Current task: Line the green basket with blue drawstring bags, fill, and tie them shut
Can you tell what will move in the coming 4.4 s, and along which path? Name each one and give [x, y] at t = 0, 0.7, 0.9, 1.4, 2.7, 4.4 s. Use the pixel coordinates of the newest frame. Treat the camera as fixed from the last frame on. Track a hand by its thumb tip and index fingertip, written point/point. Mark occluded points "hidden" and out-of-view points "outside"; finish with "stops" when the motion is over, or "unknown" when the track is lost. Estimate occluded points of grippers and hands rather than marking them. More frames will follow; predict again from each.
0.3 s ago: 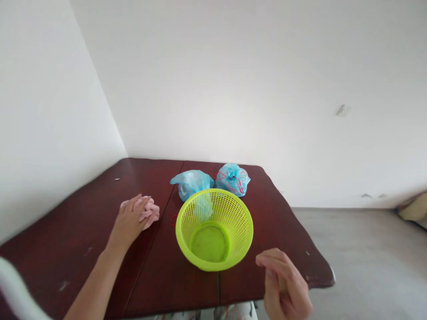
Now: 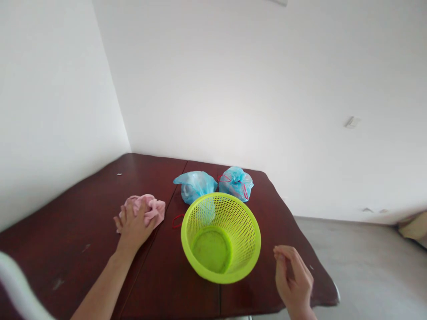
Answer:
blue drawstring bag: [236, 183] [236, 183] [240, 188] [259, 210] [234, 189] [236, 181]
left hand: [154, 214]/[147, 200] [168, 226]/[173, 227] [173, 218]/[176, 212] [216, 194]/[213, 185] [229, 178]/[224, 176] [202, 155]/[204, 164]
right hand: [279, 255]/[275, 252] [243, 188]/[245, 190] [250, 183]/[250, 186] [257, 186]/[257, 190] [227, 182]/[230, 185] [279, 173]/[274, 168]

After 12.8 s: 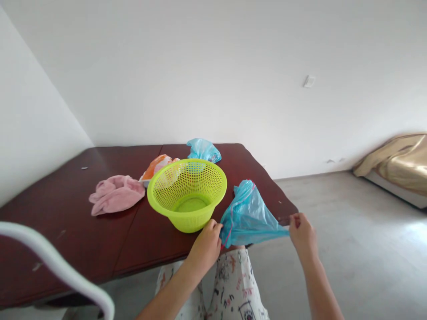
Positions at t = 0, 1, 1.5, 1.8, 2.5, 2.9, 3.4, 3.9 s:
blue drawstring bag: [250, 219] [268, 221] [264, 231] [273, 228] [264, 214] [267, 207] [270, 202] [256, 190]
left hand: [215, 237]/[226, 227] [233, 223]/[220, 204] [254, 207]/[253, 201] [244, 214]/[233, 198] [241, 219]/[229, 202] [260, 220]/[257, 201] [255, 218]/[253, 204] [256, 219]/[247, 208]
right hand: [290, 217]/[290, 221] [305, 213]/[305, 216] [273, 211]/[269, 206] [312, 204]/[312, 211] [273, 176]/[274, 178] [269, 172]/[272, 163] [250, 192]/[253, 183] [235, 180]/[241, 174]

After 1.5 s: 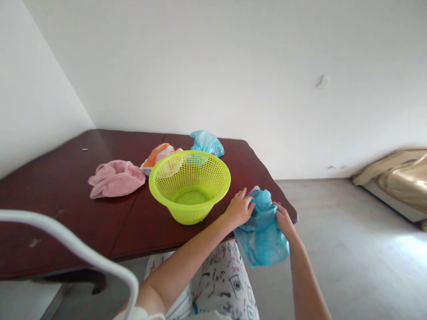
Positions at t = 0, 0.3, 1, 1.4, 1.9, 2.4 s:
blue drawstring bag: [262, 229] [271, 228] [263, 213] [267, 206] [270, 202] [257, 188]
left hand: [254, 205]/[253, 200] [243, 211]/[233, 194] [239, 215]/[229, 198] [258, 219]/[257, 200] [254, 216]/[253, 202] [255, 217]/[246, 205]
right hand: [273, 211]/[268, 206] [313, 209]/[312, 215] [276, 176]/[276, 178] [272, 171]/[276, 163] [250, 190]/[254, 181] [236, 176]/[243, 171]

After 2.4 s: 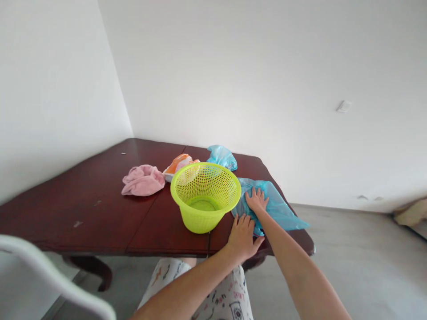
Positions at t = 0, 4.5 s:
blue drawstring bag: [268, 207] [258, 185]
left hand: [264, 238]/[255, 224] [215, 152]/[213, 158]
right hand: [247, 192]/[254, 188] [218, 151]/[218, 155]

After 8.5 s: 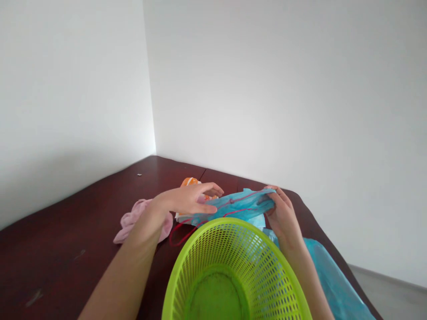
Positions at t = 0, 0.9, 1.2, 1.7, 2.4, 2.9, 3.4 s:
blue drawstring bag: [235, 207] [229, 202] [231, 200] [234, 200] [233, 199] [228, 196] [243, 193]
left hand: [216, 212]/[223, 196] [198, 181]/[211, 180] [188, 178]/[193, 179] [189, 174]/[206, 169] [189, 175]/[203, 164] [198, 178]/[200, 156] [211, 188]/[217, 151]
right hand: [264, 189]/[265, 191] [263, 196]/[267, 196] [272, 202]/[269, 196] [282, 201]/[280, 200] [273, 204]/[263, 201] [270, 195]/[269, 203] [276, 200]/[269, 199]

